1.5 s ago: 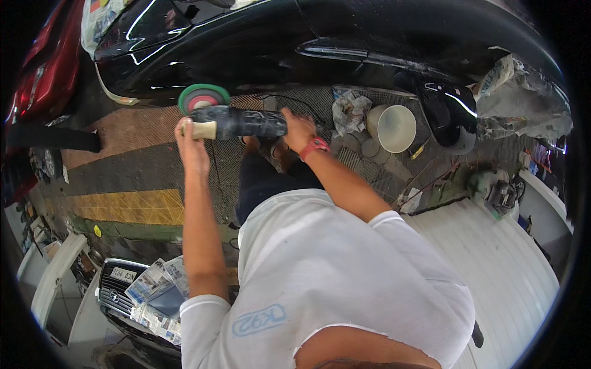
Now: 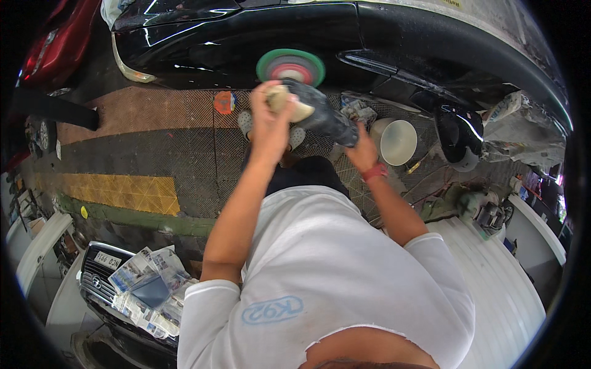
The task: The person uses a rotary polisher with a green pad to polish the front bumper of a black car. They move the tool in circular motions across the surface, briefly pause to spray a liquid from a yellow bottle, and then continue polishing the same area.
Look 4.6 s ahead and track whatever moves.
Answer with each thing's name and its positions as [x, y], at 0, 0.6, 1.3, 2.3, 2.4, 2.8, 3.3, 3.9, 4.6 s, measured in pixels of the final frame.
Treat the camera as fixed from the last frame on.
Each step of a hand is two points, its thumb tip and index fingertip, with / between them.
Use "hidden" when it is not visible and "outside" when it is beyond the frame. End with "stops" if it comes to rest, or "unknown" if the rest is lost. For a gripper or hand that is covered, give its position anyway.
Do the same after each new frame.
rotary polisher with green pad: [307, 103] [216, 97] [291, 84] [205, 98] [246, 101] [292, 105] [175, 109] [299, 112] [202, 110]
left hand: [293, 99]/[277, 83] [167, 81]/[166, 77] [252, 54]/[242, 43] [160, 88]/[163, 86] [202, 89]/[201, 86] [253, 98]/[246, 95] [139, 101]/[144, 100] [256, 107]/[255, 105] [163, 103]/[169, 103]
right hand: [344, 142]/[354, 123] [276, 128]/[279, 102] [324, 148]/[338, 125] [262, 134]/[265, 107] [301, 141]/[306, 116] [333, 140]/[338, 120] [225, 127]/[224, 104] [350, 140]/[352, 118] [250, 129]/[249, 107]

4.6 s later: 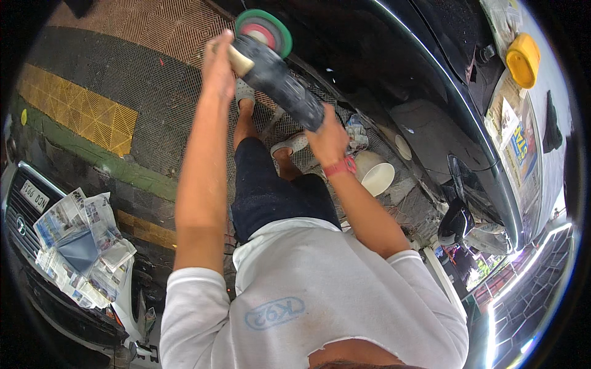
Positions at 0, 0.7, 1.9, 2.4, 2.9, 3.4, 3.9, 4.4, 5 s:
rotary polisher with green pad: [272, 76] [288, 91] [350, 124] [294, 86] [408, 187] [354, 122] [380, 152] [390, 169] [405, 177]
left hand: [228, 33]/[230, 36] [259, 69]/[253, 68] [325, 103]/[320, 99] [242, 47]/[243, 45] [407, 182]/[402, 169] [349, 111]/[337, 93] [387, 148]/[380, 126] [405, 176]/[401, 158] [427, 188]/[427, 164]
right hand: [309, 129]/[325, 107] [322, 133]/[332, 115] [374, 165]/[387, 150] [332, 140]/[347, 118] [406, 212]/[418, 203] [363, 158]/[376, 144] [377, 179]/[389, 167] [380, 188]/[392, 178] [387, 199]/[399, 187]

